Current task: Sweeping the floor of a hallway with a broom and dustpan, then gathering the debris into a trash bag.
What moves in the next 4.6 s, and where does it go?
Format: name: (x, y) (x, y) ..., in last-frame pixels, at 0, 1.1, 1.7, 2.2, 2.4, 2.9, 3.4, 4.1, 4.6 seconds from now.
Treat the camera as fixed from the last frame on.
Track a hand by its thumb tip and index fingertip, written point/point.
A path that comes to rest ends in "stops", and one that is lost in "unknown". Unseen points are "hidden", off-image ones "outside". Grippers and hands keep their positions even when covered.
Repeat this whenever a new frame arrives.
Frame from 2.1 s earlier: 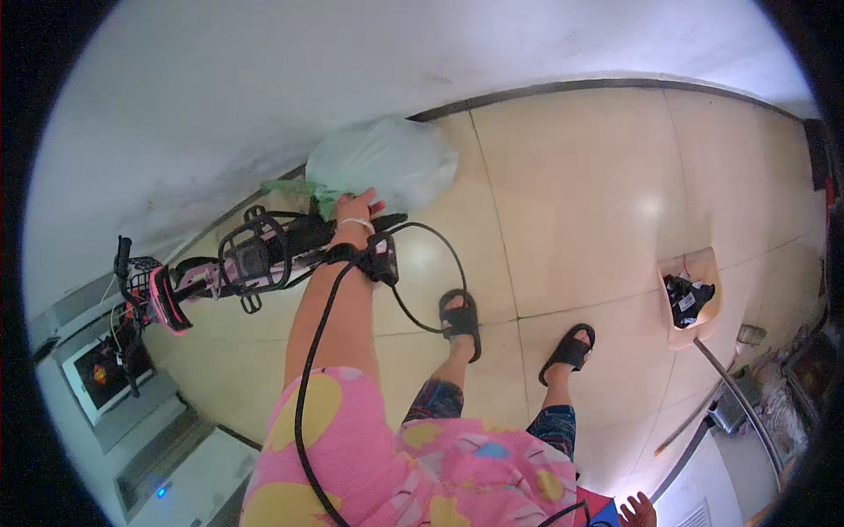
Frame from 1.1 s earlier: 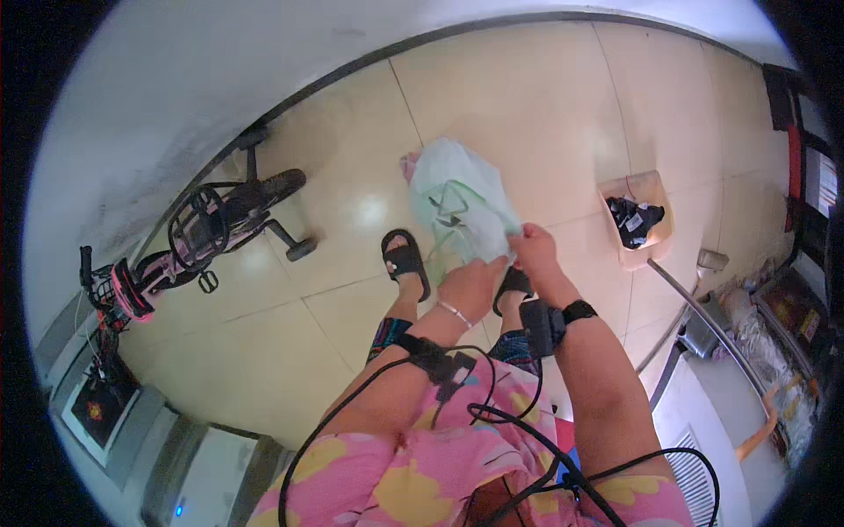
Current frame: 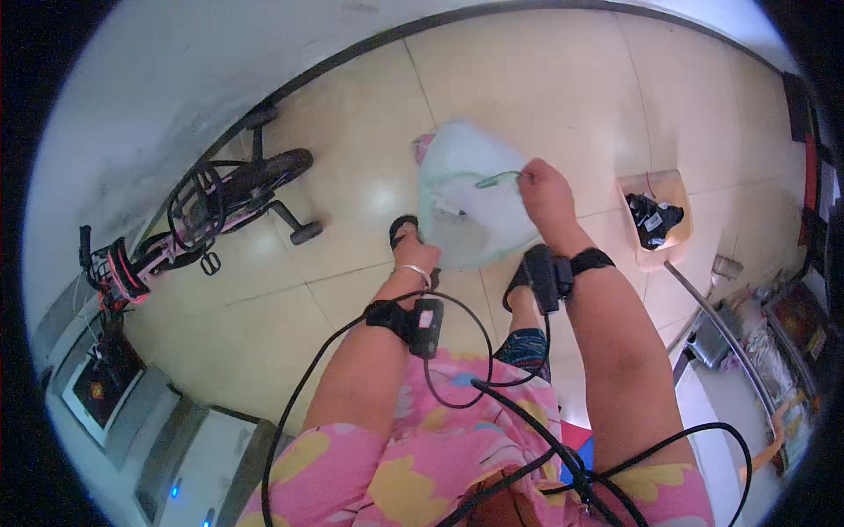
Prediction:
pale green trash bag: (471, 194) (510, 199) (521, 198) (523, 191) (520, 188) (535, 189) (528, 195) (516, 198) (507, 187)
peach long-handled dustpan: (654, 219) (654, 219) (654, 219) (654, 219) (654, 219) (654, 219) (669, 233) (626, 342) (577, 311)
crumpled black plastic debris: (653, 220) (653, 220) (653, 220) (653, 220) (653, 220) (653, 220) (665, 238) (620, 364) (569, 325)
left hand: (435, 248)/(421, 240) (444, 221)/(414, 219) (453, 222)/(446, 210) (462, 186)/(454, 206) (460, 189)/(450, 195) (451, 193)/(439, 199) (465, 188)/(448, 202) (464, 231)/(454, 222) (456, 246)/(455, 232)
right hand: (518, 175)/(526, 172) (581, 246)/(581, 247) (584, 236)/(592, 215) (611, 189)/(619, 163) (666, 295)/(674, 288) (711, 303)/(713, 297) (750, 347)/(742, 335) unknown

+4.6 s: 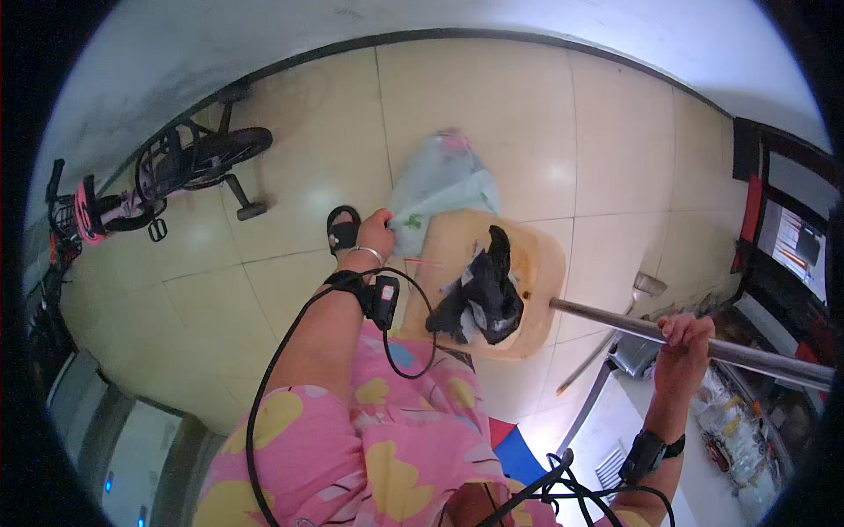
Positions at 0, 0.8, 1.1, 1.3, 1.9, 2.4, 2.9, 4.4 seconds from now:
pale green trash bag: (442, 182) (415, 182) (417, 181) (419, 178) (418, 180) (414, 178) (420, 194) (447, 206)
peach long-handled dustpan: (488, 285) (479, 247) (475, 237) (475, 234) (456, 257) (451, 259) (451, 279) (513, 317)
crumpled black plastic debris: (480, 295) (471, 254) (471, 243) (470, 239) (443, 246) (429, 231) (416, 233) (418, 218)
left hand: (388, 228)/(389, 216) (381, 258)/(380, 247) (388, 261)/(384, 255) (399, 249)/(394, 243) (403, 229)/(400, 225) (402, 222)/(401, 215) (398, 229)/(398, 229) (400, 207)/(391, 209)
right hand: (707, 324)/(692, 338) (715, 292)/(696, 308) (697, 288)/(682, 307) (656, 298)/(655, 311) (560, 348)/(580, 340) (561, 330)/(577, 334) (583, 264)/(589, 294) (742, 442)/(723, 450)

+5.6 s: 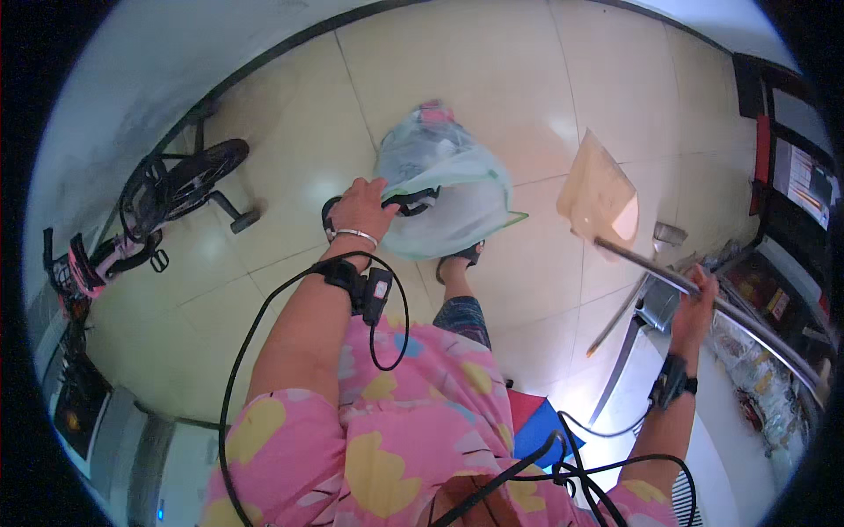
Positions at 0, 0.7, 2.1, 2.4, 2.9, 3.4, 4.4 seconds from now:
pale green trash bag: (442, 182) (451, 172) (437, 163) (434, 162) (437, 161) (442, 149) (334, 163)
peach long-handled dustpan: (599, 198) (575, 169) stops
crumpled black plastic debris: (414, 202) (417, 189) (401, 178) (397, 179) (405, 180) (408, 170) hidden
thin black strap: hidden (370, 182) hidden hidden (359, 168) (341, 202) (399, 281)
left hand: (389, 203)/(379, 180) (383, 180)/(374, 174) (363, 167)/(349, 154) (365, 160)/(358, 153) (379, 163)/(371, 159) (346, 151)/(372, 158) (407, 281)/(414, 237)
right hand: (711, 278)/(703, 271) (638, 252)/(641, 251) (523, 226)/(522, 228) (514, 226)/(512, 226) (514, 221)/(515, 224) (535, 203)/(530, 204) (416, 197)/(403, 198)

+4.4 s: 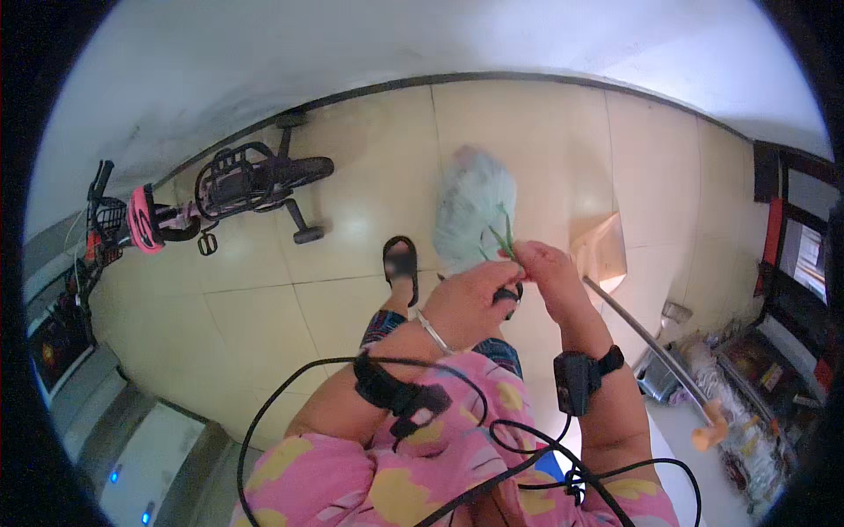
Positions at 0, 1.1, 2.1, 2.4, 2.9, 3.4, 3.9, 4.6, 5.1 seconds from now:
pale green trash bag: (475, 208) (304, 155) (362, 96) stops
peach long-handled dustpan: (599, 253) (599, 253) (599, 253) (599, 253) (620, 227) (650, 246) (678, 249) stops
thin black strap: (504, 296) (359, 296) (361, 213) (642, 239) (723, 385) (769, 359) (774, 355) (781, 316) hidden
left hand: (509, 297)/(520, 269) (368, 290)/(355, 255) (395, 208)/(399, 188) (660, 260)/(663, 235) (740, 377)/(740, 357) (774, 347)/(776, 342) (783, 346)/(785, 342) (796, 317)/(787, 309) (800, 344)/(799, 334)
right hand: (521, 245)/(507, 243) (300, 116)/(306, 108) (576, 340)/(585, 325) (602, 400)/(608, 390) (618, 439)/(616, 431) (644, 447)/(641, 443) (708, 457)/(708, 455) (649, 410)/(646, 408) (629, 372)/(626, 371)

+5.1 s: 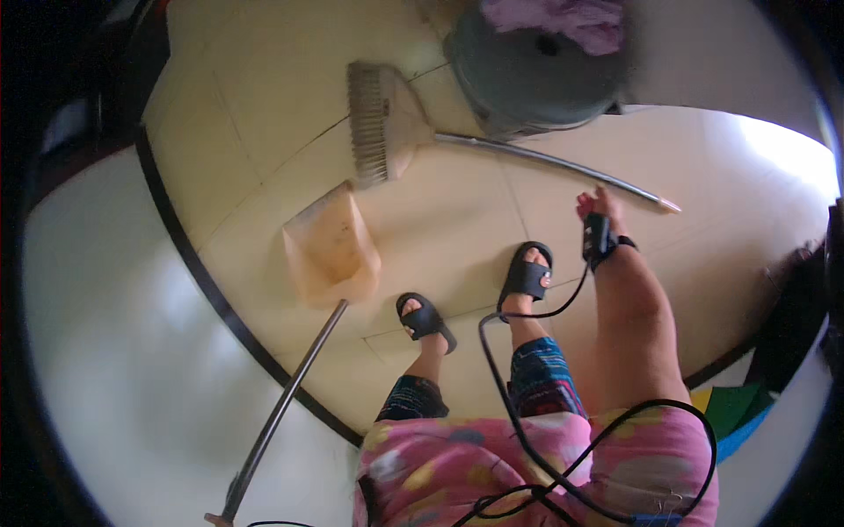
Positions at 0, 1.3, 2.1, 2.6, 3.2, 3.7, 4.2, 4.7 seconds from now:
peach long-handled dustpan: (331, 248) (310, 316) (270, 399) (259, 395) (220, 411) outside hidden hidden
broom with metal handle: (508, 149) (379, 424) hidden outside hidden hidden hidden hidden
left hand: outside/(226, 524) (251, 519)/(249, 515) (260, 506)/(242, 488) (282, 486)/(257, 471) (255, 488)/(236, 465) unknown
right hand: (596, 181)/(593, 186) (754, 241)/(722, 208) unknown

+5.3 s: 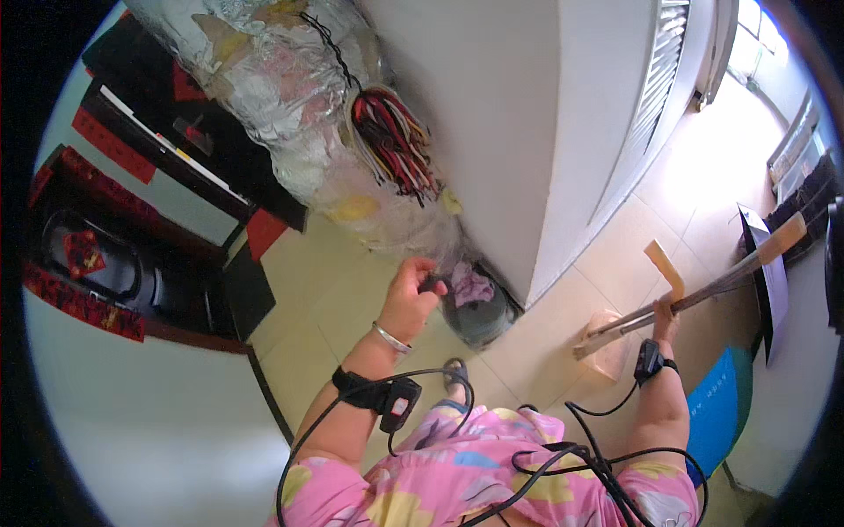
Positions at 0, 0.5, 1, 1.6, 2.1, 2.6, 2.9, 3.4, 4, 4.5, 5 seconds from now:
peach long-handled dustpan: (604, 347) (516, 312) (516, 312) (516, 312) (516, 312) (516, 312) (516, 312) (516, 312) (516, 312) (628, 272) (718, 253)
broom with metal handle: (686, 303) (671, 259) (671, 259) (671, 259) (671, 259) (671, 259) (671, 259) (671, 259) (671, 259) (687, 261) (742, 216)
thin black strap: (430, 282) (443, 257) (400, 197) (370, 171) (386, 84) (382, 91) (374, 98) (350, 116) hidden hidden hidden
left hand: (433, 291)/(436, 261) (431, 253)/(438, 241) (362, 203)/(370, 195) (363, 160)/(360, 148) (348, 107)/(348, 101) (362, 100)/(358, 101) (339, 104)/(335, 109) (260, 181)/(260, 182) (338, 239)/(337, 238) (465, 264)/(462, 254) (648, 231)/(654, 214)
right hand: (660, 298)/(665, 297) (506, 279)/(513, 256) (433, 196)/(438, 199) (371, 157)/(377, 153) (394, 79)/(404, 78) (380, 92)/(387, 93) (381, 101)/(375, 92) (403, 101)/(407, 94) (557, 272)/(562, 262) (638, 275)/(644, 279) (638, 256)/(645, 253)

